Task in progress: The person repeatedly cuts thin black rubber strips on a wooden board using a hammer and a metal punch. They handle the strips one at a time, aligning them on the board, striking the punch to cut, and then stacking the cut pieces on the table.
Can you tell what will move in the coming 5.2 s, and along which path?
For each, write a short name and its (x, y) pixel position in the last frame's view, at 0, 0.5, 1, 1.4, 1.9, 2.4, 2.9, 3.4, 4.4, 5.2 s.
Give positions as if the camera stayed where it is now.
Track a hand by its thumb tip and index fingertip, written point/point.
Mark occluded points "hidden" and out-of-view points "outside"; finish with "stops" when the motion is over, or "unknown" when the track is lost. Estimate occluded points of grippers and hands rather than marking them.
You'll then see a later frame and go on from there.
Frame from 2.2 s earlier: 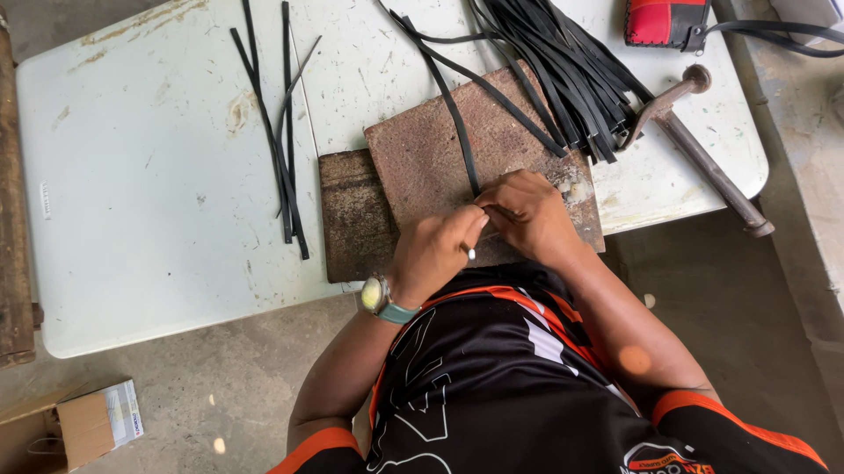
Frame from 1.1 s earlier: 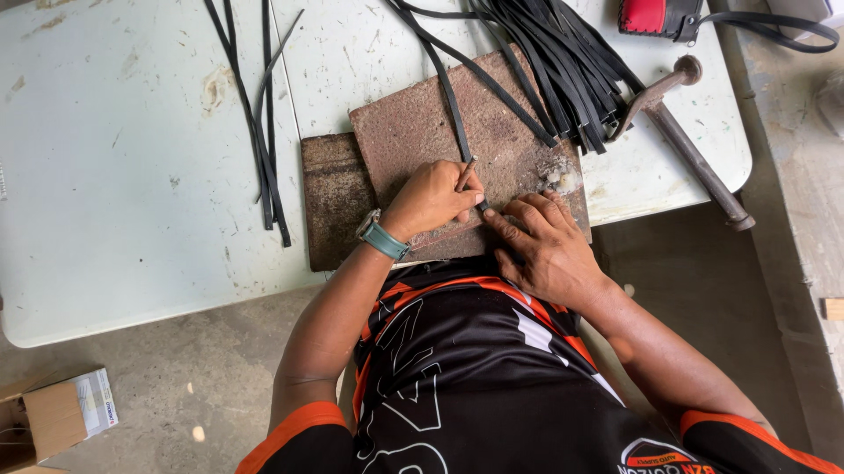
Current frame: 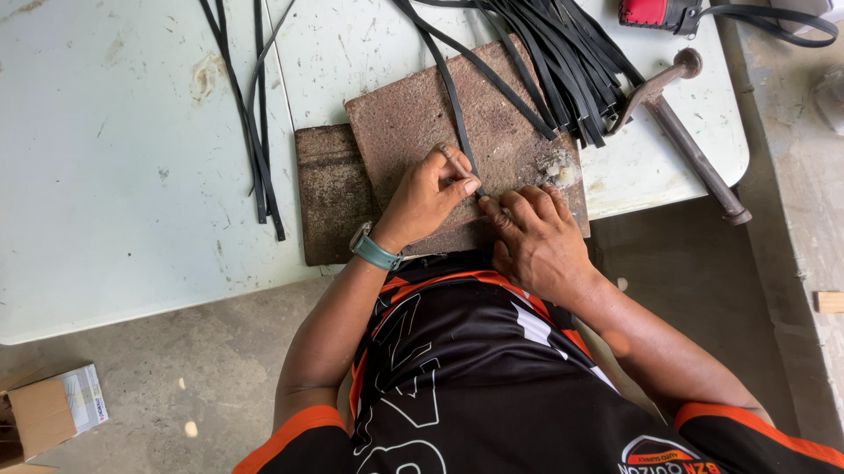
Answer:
metal hammer: (677, 130) (677, 130) (677, 130) (677, 130) (677, 130) (698, 118) (595, 126) (621, 97) (696, 121) (696, 121)
metal punch: (456, 165) (456, 165) (458, 165) (468, 167) (473, 170) (478, 172) (479, 174) (482, 168) (444, 165) (422, 164)
black rubber strip: (451, 95) (451, 100) (454, 99) (451, 98) (455, 100) (449, 93) (441, 59) (434, 61) (441, 55) (443, 73)
left hand: (476, 183)/(467, 172) (475, 184)/(465, 172) (479, 183)/(468, 174) (483, 183)/(467, 174) (488, 185)/(476, 177) (488, 190)/(478, 182) (490, 183)/(482, 176) (486, 175)/(482, 168) (474, 167)/(469, 144) (422, 144)/(423, 151)
right hand: (498, 245)/(485, 199) (500, 250)/(490, 204) (501, 248)/(489, 203) (639, 191)/(647, 169) (657, 169)/(673, 145) (690, 128)/(698, 103) (643, 111)/(650, 108) (631, 127)/(635, 98) (515, 157)/(492, 154) (485, 175)/(463, 163)

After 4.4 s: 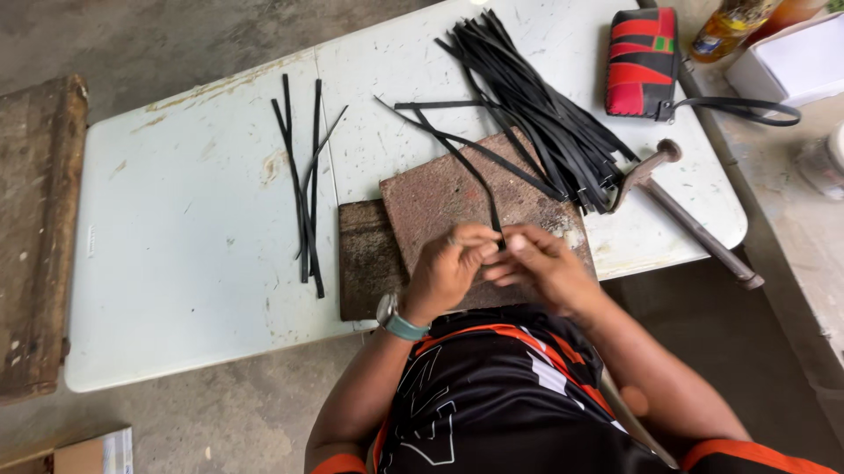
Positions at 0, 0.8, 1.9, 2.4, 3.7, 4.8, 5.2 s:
metal punch: (464, 240) (446, 240) (439, 225) (433, 214) (298, 148) (381, 108) (418, 108)
black rubber strip: (462, 159) (464, 172) (451, 171) (449, 167) (353, 231) (289, 206) (289, 206)
black rubber strip: (484, 151) (484, 151) (484, 151) (484, 151) (484, 151) (452, 159) (481, 138)
left hand: (489, 242)/(485, 224) (446, 223)/(447, 230) (486, 216)/(479, 223) (483, 203)/(477, 212) (339, 149)/(338, 157) (403, 120)/(400, 127) (447, 118)/(442, 125)
right hand: (523, 236)/(504, 234) (498, 251)/(479, 242) (504, 241)/(485, 230) (499, 268)/(490, 229) (389, 360)/(348, 328) (508, 200)/(513, 194) (525, 213)/(520, 188)

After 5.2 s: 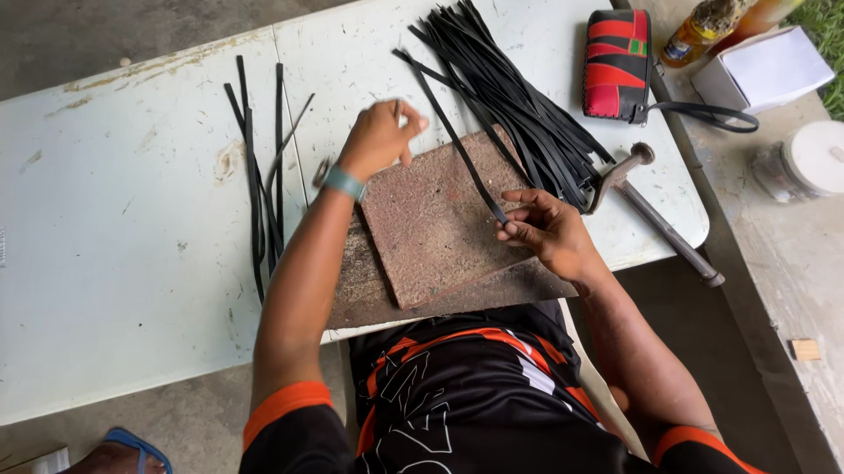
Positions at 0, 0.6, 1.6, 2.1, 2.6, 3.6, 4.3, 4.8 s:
metal hammer: (651, 215) (651, 215) (651, 215) (651, 215) (651, 215) (649, 213) (754, 133) (599, 194)
metal punch: (397, 111) (453, 204) (456, 224) (466, 219) (477, 217) (497, 219) (503, 209) (494, 204)
black rubber strip: (455, 138) (445, 139) (452, 148) (453, 150) (455, 148) (452, 150) (455, 119) (452, 116)
left hand: (428, 123)/(422, 129) (483, 222)/(470, 224) (471, 234)/(467, 232) (485, 231)/(482, 228) (491, 235)/(484, 231) (501, 237)/(490, 236) (503, 226)/(504, 207) (501, 224)/(495, 214)
right hand: (512, 226)/(505, 198) (514, 269)/(495, 252) (500, 294)/(493, 258) (503, 294)/(499, 256) (555, 292)/(549, 270) (631, 227)/(647, 196) (680, 161)/(679, 150) (627, 197)/(622, 192)

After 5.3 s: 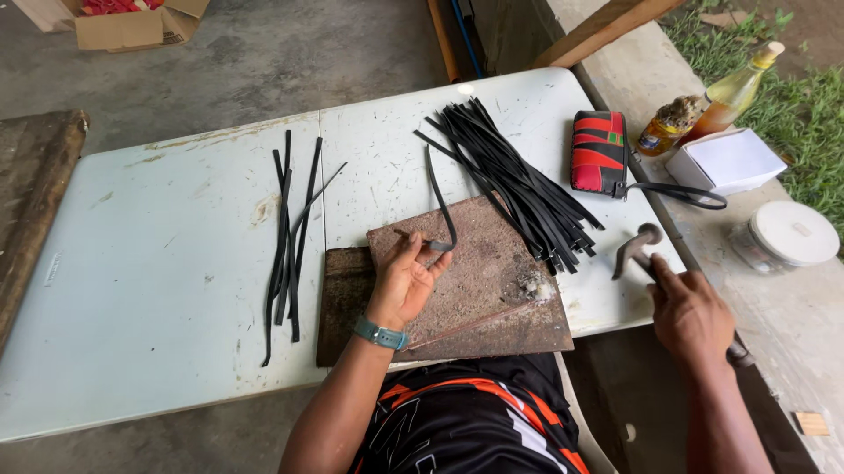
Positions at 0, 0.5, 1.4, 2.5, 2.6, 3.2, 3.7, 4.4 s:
metal hammer: (666, 282) (636, 271) stops
metal punch: (419, 240) (421, 250) (438, 295) (234, 278) (235, 321) (360, 293) (413, 288) (434, 291)
black rubber strip: (442, 204) (447, 211) (415, 234) (300, 224) (300, 224) hidden hidden hidden
large bundle of black rubber strips: (512, 180) (512, 180) (512, 180) (512, 180) (512, 180) (505, 149) (487, 153) (504, 151)
left hand: (416, 236)/(422, 244) (416, 250)/(422, 254) (424, 268)/(442, 281) (269, 310)/(243, 287) (269, 348)/(244, 332) (371, 299)/(365, 295) (436, 300)/(427, 286) (446, 300)/(438, 288)
right hand: (651, 287)/(655, 258) (542, 281)/(553, 249) (459, 307)/(453, 293) (532, 259)/(542, 174) (564, 255)/(571, 167) (485, 172)/(509, 142) (483, 187)/(524, 144) (527, 201)/(537, 154)

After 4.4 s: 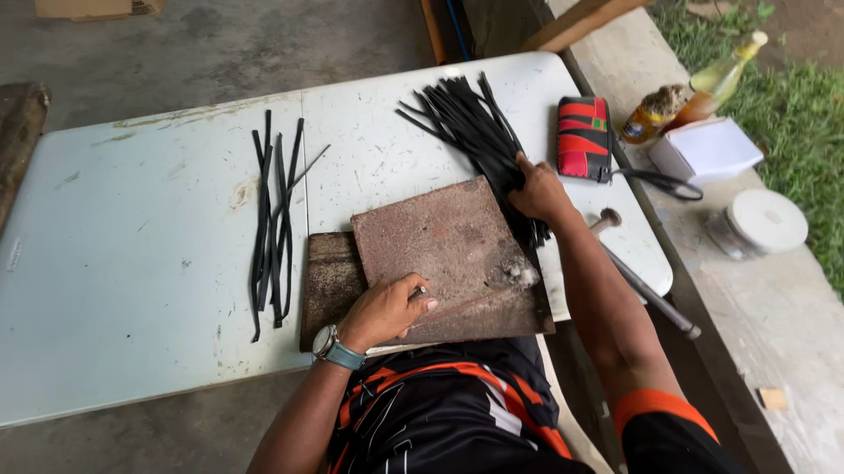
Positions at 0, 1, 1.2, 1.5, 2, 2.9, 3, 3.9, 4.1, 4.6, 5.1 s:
metal punch: (421, 291) (396, 283) (362, 298) (312, 321) (392, 294) hidden hidden (414, 314) (409, 318) (391, 349) (407, 349)
small bunch of black rubber strips: (274, 224) (274, 224) (274, 224) (274, 224) (274, 224) (195, 237) (199, 245) (212, 241) stops
large bundle of black rubber strips: (491, 147) (498, 128) (499, 144) (490, 156) (483, 135) (475, 135) (475, 142) (486, 144) stops
square reddish-brown board: (435, 254) (435, 254) (435, 254) (435, 254) (435, 254) (435, 254) (435, 254) (425, 243) (428, 245) (418, 264) (420, 265)
left hand: (433, 301)/(424, 288) (410, 288)/(408, 279) (317, 290)/(301, 289) (336, 314)/(333, 314) (410, 293)/(404, 296) (211, 250)/(192, 262) (217, 259)/(178, 269) (423, 331)/(412, 280) (413, 333)/(405, 276) (381, 333)/(386, 292) (394, 326)/(400, 289)
right hand: (513, 198)/(523, 150) (501, 176)/(521, 145) (522, 199)/(541, 155) (532, 233)/(533, 192) (505, 152)/(509, 142) (493, 167)/(514, 143) (493, 170)/(512, 145) (512, 203)/(516, 203) (511, 191)/(524, 175) (517, 188)/(518, 178) (495, 189)/(499, 185)

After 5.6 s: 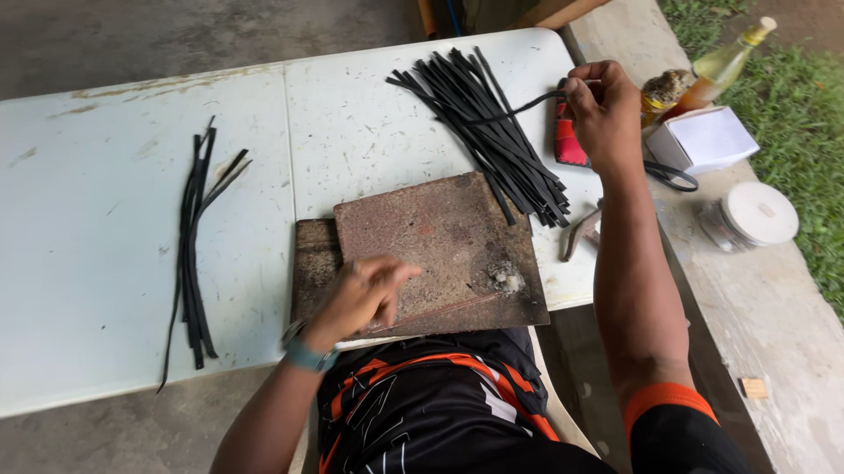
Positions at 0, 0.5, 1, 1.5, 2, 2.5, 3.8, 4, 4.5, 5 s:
metal punch: (386, 272) (349, 168) (382, 196) (343, 221) (180, 287) (165, 287) (280, 83) (235, 99) hidden hidden
black rubber strip: (514, 111) (383, 161) (431, 233) (408, 209) (420, 206) (421, 203) (423, 219) stops
small bunch of black rubber strips: (190, 250) (190, 250) (190, 250) (190, 250) (180, 259) (170, 265) (366, 87) (318, 96) (73, 192) (177, 94)
left hand: (404, 267)/(421, 267) (401, 171)/(417, 195) (429, 196)/(435, 224) (366, 226)/(352, 226) (193, 291)/(176, 304) (171, 302)/(162, 319) (332, 91)/(350, 115) (284, 107)/(302, 125) (131, 208)/(131, 228) (171, 69)/(181, 96)
right hand: (559, 92)/(563, 89) (445, 289)/(449, 227) (458, 283)/(475, 231) (432, 291)/(437, 267) (436, 292)/(450, 239) (439, 289)/(447, 245) (431, 300)/(451, 237) (459, 213)/(482, 165) (450, 232)/(458, 195) (434, 315)/(432, 274)

